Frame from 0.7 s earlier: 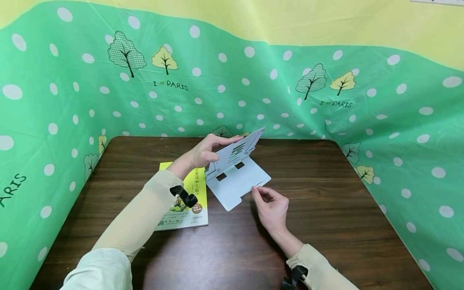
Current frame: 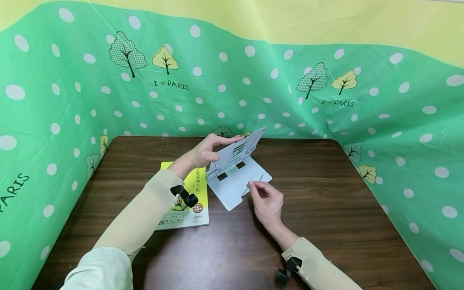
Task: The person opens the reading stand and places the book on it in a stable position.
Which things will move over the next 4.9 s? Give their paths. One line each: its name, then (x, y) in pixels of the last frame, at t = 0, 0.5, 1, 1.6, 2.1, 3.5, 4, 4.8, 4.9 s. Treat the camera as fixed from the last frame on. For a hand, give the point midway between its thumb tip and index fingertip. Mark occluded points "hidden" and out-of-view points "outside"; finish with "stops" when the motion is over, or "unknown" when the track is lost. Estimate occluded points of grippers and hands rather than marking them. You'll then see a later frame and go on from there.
light blue folding reading stand: (239, 165) (239, 165) (239, 165) (239, 166) (239, 167) (239, 170) (239, 171) stops
left hand: (238, 148) (238, 148) (238, 149) (239, 151) (240, 153) (250, 166) (253, 172) (257, 177) (257, 177)
right hand: (257, 185) (255, 182) (253, 180) (250, 178) (249, 177) (247, 176) (249, 176) stops

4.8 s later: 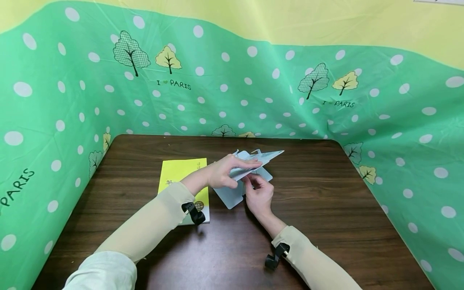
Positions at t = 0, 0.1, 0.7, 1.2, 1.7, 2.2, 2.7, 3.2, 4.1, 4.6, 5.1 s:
left hand: (258, 175) (258, 176) (260, 177) (261, 177) (260, 178) (256, 169) (261, 157) (273, 152) stops
right hand: (251, 177) (251, 177) (253, 178) (253, 178) (254, 178) (257, 179) (255, 185) (242, 191) (241, 189) (241, 189) (247, 192)

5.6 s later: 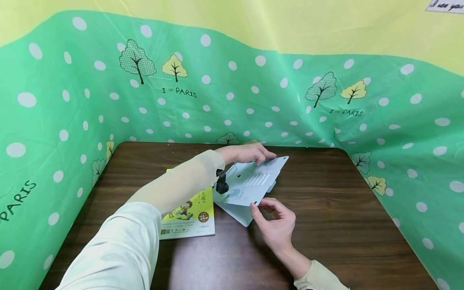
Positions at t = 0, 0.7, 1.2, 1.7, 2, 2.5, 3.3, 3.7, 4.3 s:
left hand: (276, 160) (271, 156) (276, 156) (278, 157) (276, 157) (270, 156) (259, 155) (255, 156) (250, 156)
right hand: (262, 205) (272, 208) (278, 208) (281, 209) (283, 209) (291, 208) (300, 199) (302, 195) (303, 188)

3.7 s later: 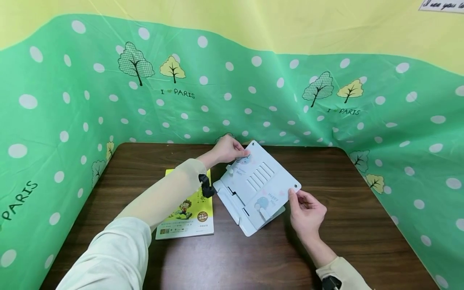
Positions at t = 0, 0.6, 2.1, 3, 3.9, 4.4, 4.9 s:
left hand: (253, 155) (248, 156) (241, 161) (239, 164) (237, 167) stops
right hand: (300, 193) (300, 186) (300, 172) (298, 167) (296, 164) stops

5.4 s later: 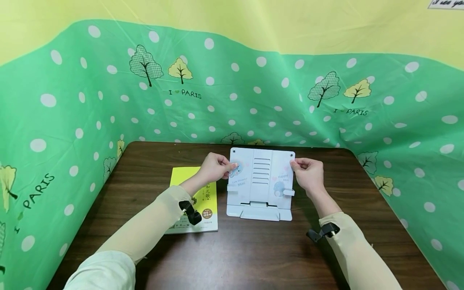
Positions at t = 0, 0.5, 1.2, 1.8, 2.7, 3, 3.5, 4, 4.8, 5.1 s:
yellow children's book: (193, 197) (193, 197) (193, 197) (193, 197) (193, 197) (193, 197) (190, 198) (187, 205) stops
left hand: (241, 168) (241, 168) (240, 167) (221, 166) (177, 180) (173, 187) (174, 191) (172, 195) stops
right hand: (300, 162) (299, 162) (301, 161) (296, 165) (233, 200) (224, 206) (220, 207) (213, 210) stops

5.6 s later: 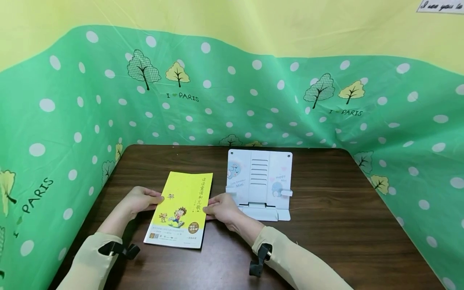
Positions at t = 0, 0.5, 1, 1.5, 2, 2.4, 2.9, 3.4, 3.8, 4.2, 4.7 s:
yellow children's book: (183, 208) (183, 203) (184, 193) (187, 182) (193, 169) (199, 160) (211, 150) (224, 142) (234, 138) (242, 137) (249, 140)
left hand: (168, 200) (168, 195) (166, 186) (166, 175) (171, 164) (178, 155) (190, 145) (204, 137) (215, 134) (223, 133) (231, 136)
right hand: (210, 209) (211, 204) (214, 195) (218, 184) (225, 173) (232, 163) (245, 152) (258, 144) (268, 140) (275, 139) (282, 142)

